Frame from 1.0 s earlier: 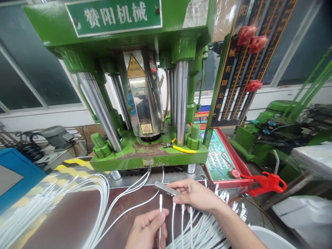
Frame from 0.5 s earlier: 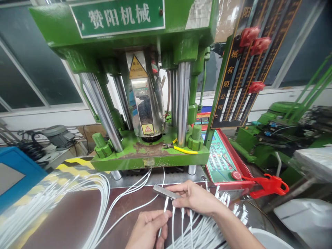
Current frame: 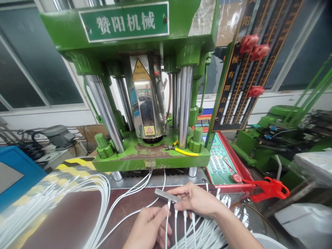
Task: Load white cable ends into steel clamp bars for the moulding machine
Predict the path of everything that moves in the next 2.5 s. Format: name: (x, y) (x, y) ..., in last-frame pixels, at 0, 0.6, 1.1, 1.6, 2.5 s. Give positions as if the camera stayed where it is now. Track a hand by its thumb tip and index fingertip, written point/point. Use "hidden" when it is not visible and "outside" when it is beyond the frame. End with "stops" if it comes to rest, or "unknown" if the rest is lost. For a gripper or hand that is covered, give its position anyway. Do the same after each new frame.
steel clamp bar with white cables: (168, 196) (172, 201) (154, 211) (155, 211) (157, 212)
single white cable: (167, 223) (169, 220) (157, 221) (156, 222) (153, 226)
bunch of four white cables: (130, 197) (130, 197) (143, 192) (155, 184) (145, 204)
left hand: (165, 202)/(167, 221) (142, 192)/(146, 186) (152, 194)/(152, 195) (162, 172)/(162, 174) (156, 171)/(159, 174)
right hand: (175, 209)/(166, 195) (187, 211)/(169, 198) (167, 217)/(160, 213) unknown

